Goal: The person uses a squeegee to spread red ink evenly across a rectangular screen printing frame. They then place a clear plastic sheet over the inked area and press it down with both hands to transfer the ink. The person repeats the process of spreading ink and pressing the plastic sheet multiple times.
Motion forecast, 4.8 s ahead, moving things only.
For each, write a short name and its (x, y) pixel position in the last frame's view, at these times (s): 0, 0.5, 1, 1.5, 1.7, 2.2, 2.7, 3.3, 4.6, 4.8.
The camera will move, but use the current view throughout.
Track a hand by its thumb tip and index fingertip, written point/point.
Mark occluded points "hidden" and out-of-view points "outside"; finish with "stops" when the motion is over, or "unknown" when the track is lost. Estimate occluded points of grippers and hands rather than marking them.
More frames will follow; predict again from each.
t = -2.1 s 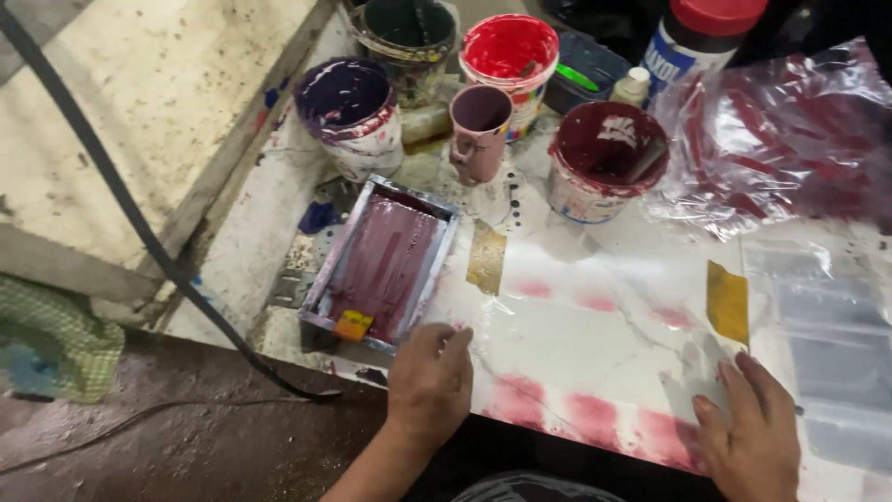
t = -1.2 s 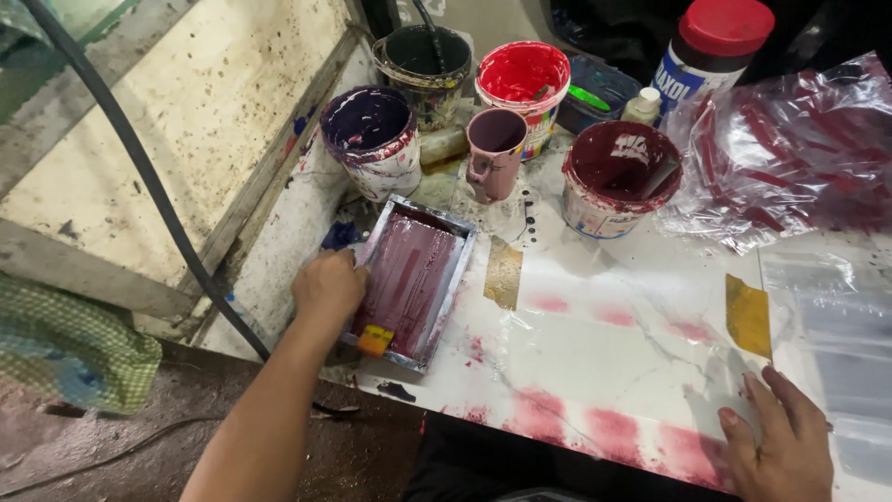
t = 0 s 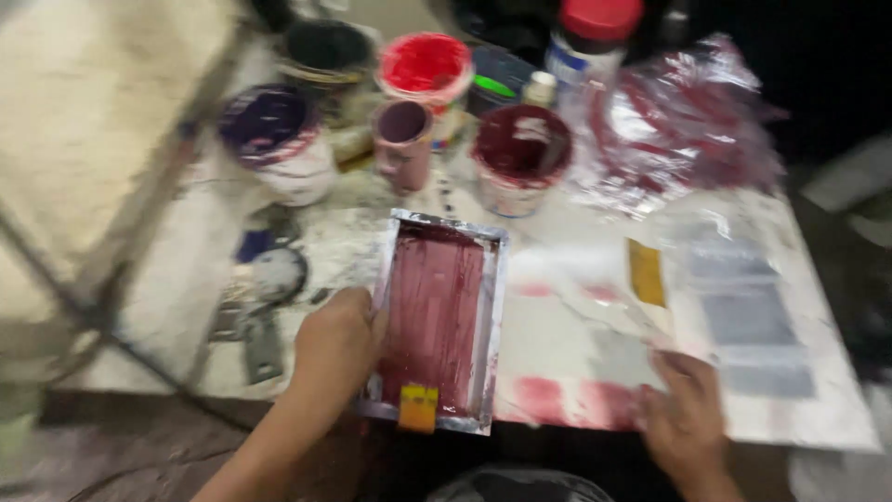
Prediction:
metal screen printing frame with red ink: (436, 323) (588, 321) (607, 330) (601, 329) (608, 330) (614, 334) (614, 334) (617, 335) stops
small yellow-orange squeegee: (418, 407) (588, 396) (611, 405) (599, 409) (605, 412) (611, 415) stops
left hand: (381, 312)/(363, 324) (538, 313)/(525, 326) (557, 327)/(545, 339) (544, 330)/(531, 345) (551, 331)/(537, 347) (554, 335)/(540, 348) stops
right hand: (649, 388)/(657, 358) (681, 424)/(684, 392) (692, 428)/(694, 399) (693, 433)/(693, 406) (693, 437)/(692, 408) (697, 436)/(696, 410) (695, 441)/(692, 417) stops

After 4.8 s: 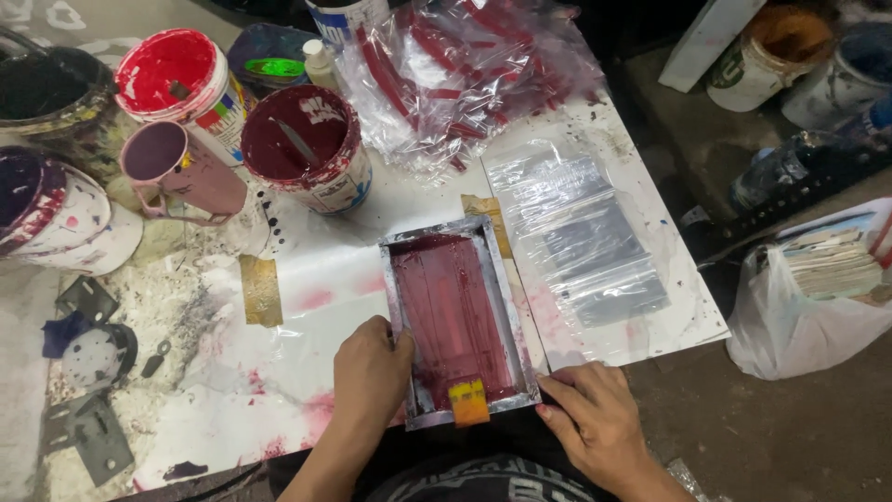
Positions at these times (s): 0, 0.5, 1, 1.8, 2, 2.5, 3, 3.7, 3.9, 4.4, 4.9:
small yellow-orange squeegee: (468, 402) (467, 400) (469, 400) (459, 398) (459, 398) (459, 398) (448, 393) (460, 376) (450, 352) (433, 257) (437, 251)
left hand: (401, 336)/(388, 358) (401, 334)/(389, 356) (407, 331)/(392, 349) (341, 405)/(335, 379) (401, 387)/(383, 339) (429, 401)/(403, 345) (440, 423)/(405, 343) (442, 428)/(403, 329) (439, 430)/(402, 329) (432, 432)/(399, 331) (430, 433)/(397, 334)
right hand: (542, 406)/(539, 378) (540, 404)/(539, 378) (538, 405)/(538, 368) (538, 401)/(537, 368) (537, 394)/(533, 367) (518, 386)/(521, 372) (452, 403)/(443, 390) (458, 367)/(477, 372) (443, 332)/(447, 349) (436, 252)/(447, 246) (435, 254)/(439, 231)

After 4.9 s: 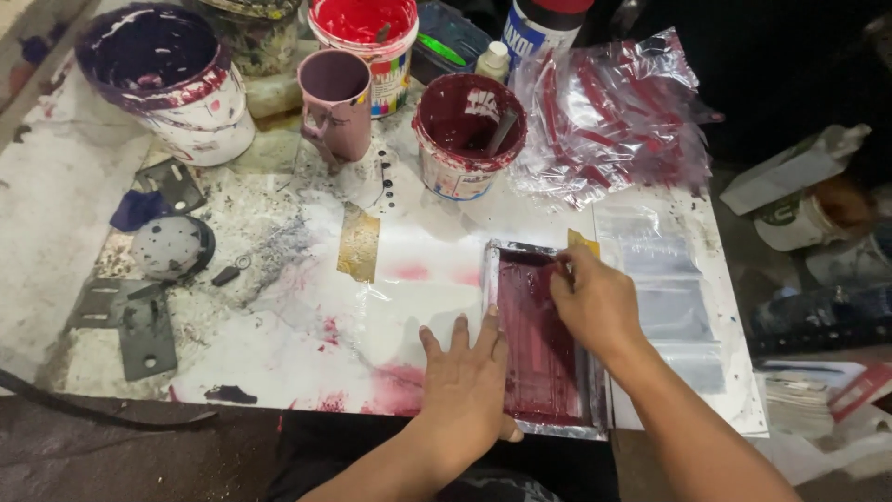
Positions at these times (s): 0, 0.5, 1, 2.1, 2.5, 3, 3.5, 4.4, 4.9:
small yellow-orange squeegee: (555, 275) (544, 280) (536, 269) (547, 287) (549, 288) (537, 274) (545, 397) (550, 292) (556, 265)
right hand: (558, 277)/(563, 258) (552, 286)/(545, 270) (548, 269)/(552, 272) (554, 287)/(550, 273) (555, 292)/(553, 283) (545, 272)/(542, 275) (552, 396)/(550, 397) (555, 295)/(562, 298) (575, 270)/(572, 263)

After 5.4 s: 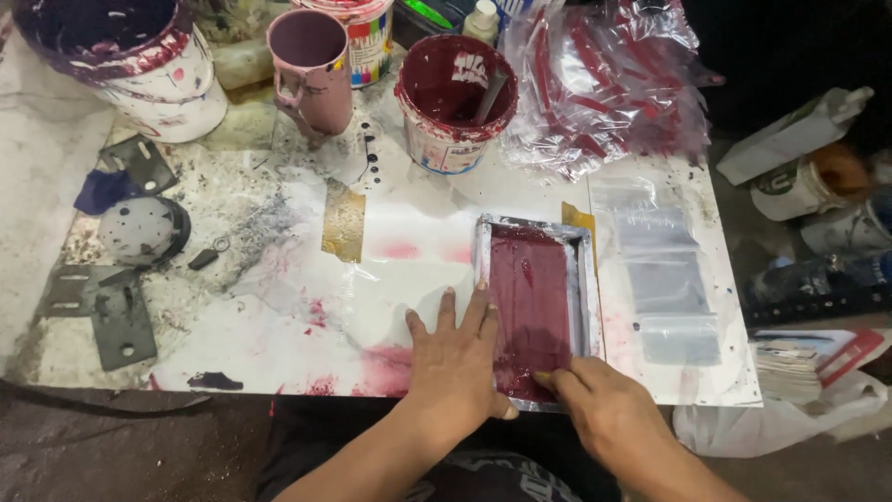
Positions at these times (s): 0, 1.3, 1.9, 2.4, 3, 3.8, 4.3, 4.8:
small yellow-orange squeegee: (545, 379) (516, 246) (526, 370) (557, 271) (545, 262) (536, 382) (541, 371) (542, 254)
right hand: (556, 388)/(549, 383) (532, 245)/(532, 239) (546, 380)/(535, 373) (568, 268)/(566, 254) (559, 261)/(559, 257) (555, 385)/(545, 382) (540, 365)/(547, 372) (556, 252)/(551, 243)

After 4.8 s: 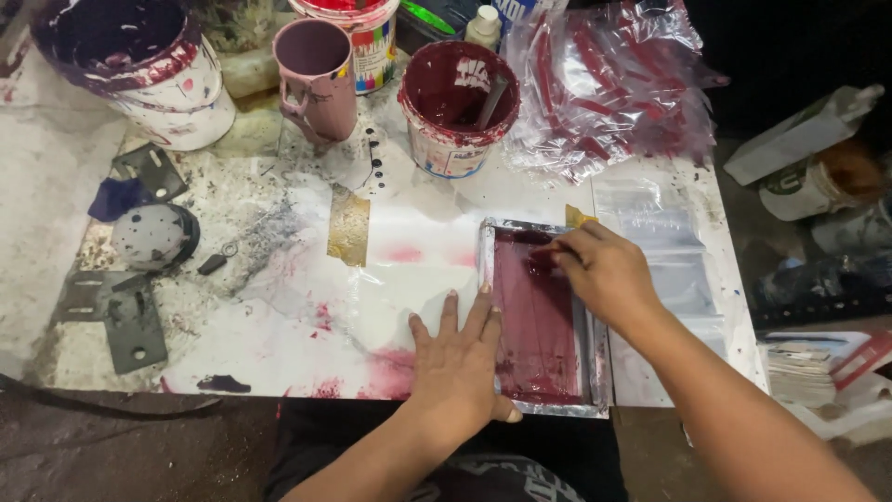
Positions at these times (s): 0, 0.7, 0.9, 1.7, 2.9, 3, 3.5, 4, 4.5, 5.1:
metal screen printing frame with red ink: (539, 315) (539, 315) (539, 315) (539, 315) (543, 318) (542, 317) (444, 290) (439, 307) (465, 312) (469, 312)
small yellow-orange squeegee: (545, 257) (537, 367) (539, 372) (552, 392) (551, 398) (546, 399) (452, 387) (448, 397) (469, 394) (473, 395)
left hand: (520, 422)/(497, 308) (517, 417)/(495, 310) (517, 418)/(495, 310) (530, 405)/(496, 307) (490, 316)/(477, 325) (490, 312)/(478, 324) (396, 298)/(380, 305) (388, 312)/(371, 312) (410, 311)/(396, 312) (416, 313)/(402, 321)
right hand: (559, 254)/(554, 245) (553, 386)/(534, 368) (550, 391)/(534, 373) (546, 419)/(555, 400) (612, 317)/(615, 330) (613, 318)/(615, 330) (609, 318)/(617, 329) (605, 351)/(593, 331) (616, 354)/(615, 332) (607, 356)/(608, 337)

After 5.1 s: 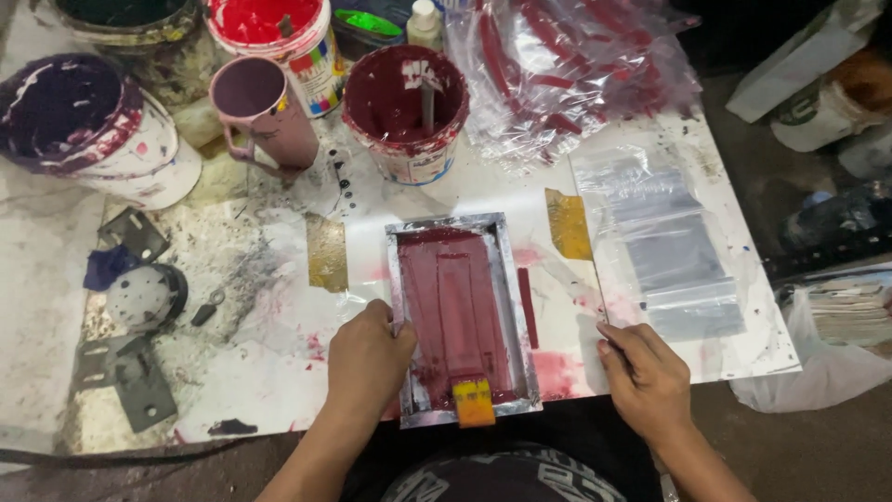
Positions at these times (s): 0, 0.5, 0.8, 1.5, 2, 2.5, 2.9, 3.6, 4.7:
left hand: (402, 329)/(391, 339) (401, 326)/(390, 331) (402, 326)/(390, 327) (403, 327)/(391, 334) (404, 328)/(391, 332) (405, 331)/(390, 336) (406, 331)/(392, 337) (407, 329)/(392, 334) (442, 408)/(410, 337)
right hand: (604, 344)/(602, 324) (548, 408)/(544, 383) (545, 406)/(541, 381) (545, 406)/(542, 381) (546, 406)/(542, 385) (546, 406)/(541, 385) (547, 405)/(542, 386) (546, 404)/(542, 387) (468, 425)/(473, 416)

